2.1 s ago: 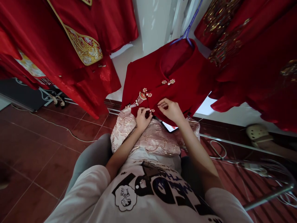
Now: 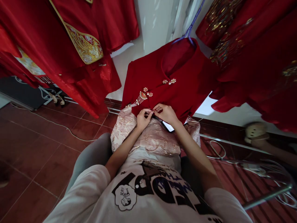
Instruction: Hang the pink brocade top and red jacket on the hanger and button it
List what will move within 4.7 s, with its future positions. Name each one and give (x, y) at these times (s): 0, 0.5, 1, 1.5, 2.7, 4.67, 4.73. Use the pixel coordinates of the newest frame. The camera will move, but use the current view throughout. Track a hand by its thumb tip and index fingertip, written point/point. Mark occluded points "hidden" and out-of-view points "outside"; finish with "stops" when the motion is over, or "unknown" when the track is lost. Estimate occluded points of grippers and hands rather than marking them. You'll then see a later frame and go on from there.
red jacket with flower buttons: (163, 84) (164, 84) (164, 83) (165, 82) (168, 83) (136, 93) (136, 93)
pink brocade top: (155, 138) (155, 138) (155, 138) (155, 138) (155, 138) (160, 122) (160, 122)
left hand: (153, 112)/(151, 112) (147, 90)/(151, 92) (150, 93)/(150, 92) (166, 84)/(164, 87) (175, 81)/(174, 82) (142, 51)/(135, 63) (145, 52)/(137, 64)
right hand: (156, 112)/(153, 111) (162, 113)/(161, 111) (165, 112)/(165, 110) (181, 105)/(182, 102) (201, 99)/(202, 96) (218, 68)/(213, 72) (218, 68)/(212, 70)

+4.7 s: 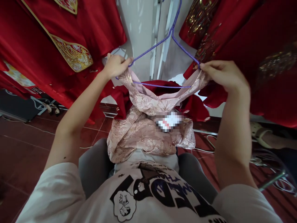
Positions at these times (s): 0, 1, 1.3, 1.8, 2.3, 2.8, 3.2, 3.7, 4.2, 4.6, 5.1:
left hand: (132, 57)/(126, 68) (127, 86)/(123, 91) (137, 90)/(139, 92) (163, 93)/(162, 93) (155, 99)/(157, 96) (156, 99)/(158, 96) (157, 99)/(159, 97) (156, 99)/(158, 97) (163, 96)/(164, 98) (165, 97)/(168, 97) (134, 80)/(134, 76)

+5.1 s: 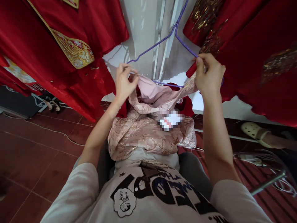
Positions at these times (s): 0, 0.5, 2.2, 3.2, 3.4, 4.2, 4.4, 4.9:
red jacket with flower buttons: (123, 110) (123, 110) (120, 92) (137, 79) (137, 80) (159, 72) stops
pink brocade top: (151, 122) (151, 121) (149, 121) (147, 135) stops
left hand: (136, 78)/(136, 74) (120, 65)/(119, 63) (124, 58)/(122, 67) (151, 53)/(146, 64) (148, 58)/(143, 64) (151, 61)/(149, 64) (151, 66)/(150, 63) (152, 74)/(152, 68)
right hand: (198, 60)/(191, 61) (201, 59)/(192, 61) (197, 61)/(189, 63) (164, 74)/(167, 73) (164, 73)/(173, 71) (220, 70)/(215, 66) (185, 75)/(185, 72) (169, 81)/(170, 73)

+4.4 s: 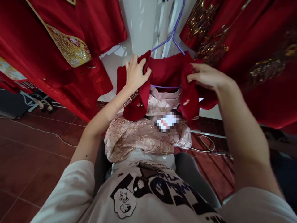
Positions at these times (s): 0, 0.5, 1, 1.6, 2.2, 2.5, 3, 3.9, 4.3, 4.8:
red jacket with flower buttons: (161, 74) (160, 73) (159, 86) (158, 88) (159, 88) (159, 88) (157, 89) (158, 87) stops
left hand: (149, 68)/(148, 64) (150, 75)/(150, 69) (158, 87)/(156, 81) (154, 88)/(155, 88) (159, 88)/(157, 90) (158, 88)/(157, 91) (156, 88)/(157, 89) (158, 99)/(161, 90) (165, 103)/(165, 106) (149, 100)/(149, 99)
right hand: (182, 78)/(182, 75) (167, 83)/(168, 75) (161, 84)/(161, 79) (160, 86)/(161, 77) (159, 87)/(160, 80) (158, 89)/(160, 78) (156, 90)/(159, 79) (162, 99)/(170, 86) (168, 98)/(173, 87) (157, 102)/(161, 101)

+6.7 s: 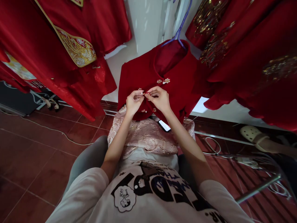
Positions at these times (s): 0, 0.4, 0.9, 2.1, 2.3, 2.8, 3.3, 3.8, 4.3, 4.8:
left hand: (142, 97)/(143, 92) (143, 95)/(145, 92) (144, 97)/(144, 95) (146, 114)/(147, 112) (146, 114)/(146, 111) (147, 115)/(147, 112) (148, 115)/(147, 113) (148, 115)/(147, 112) (147, 115)/(147, 114) (148, 113)/(145, 114)
right hand: (146, 95)/(148, 93) (146, 94)/(147, 93) (147, 97)/(147, 93) (149, 113)/(152, 111) (148, 113)/(151, 110) (149, 113)/(150, 110) (150, 112)/(150, 111) (154, 108)/(155, 106) (150, 114)/(149, 111) (148, 114)/(149, 112)

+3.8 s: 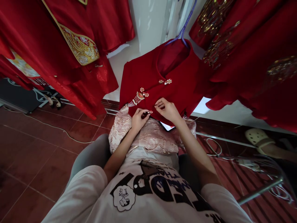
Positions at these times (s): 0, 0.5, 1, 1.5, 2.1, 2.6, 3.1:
left hand: (149, 114)/(149, 111) (149, 114)/(148, 113) (150, 113)/(147, 113) (142, 95)/(145, 96) (150, 93)/(149, 95) (169, 83)/(168, 80) (169, 77)/(165, 79)
right hand: (156, 107)/(156, 105) (151, 113)/(151, 110) (149, 113)/(151, 111) (155, 116)/(155, 114) (161, 117)/(160, 117) (184, 107)/(185, 108) (177, 84)/(179, 71)

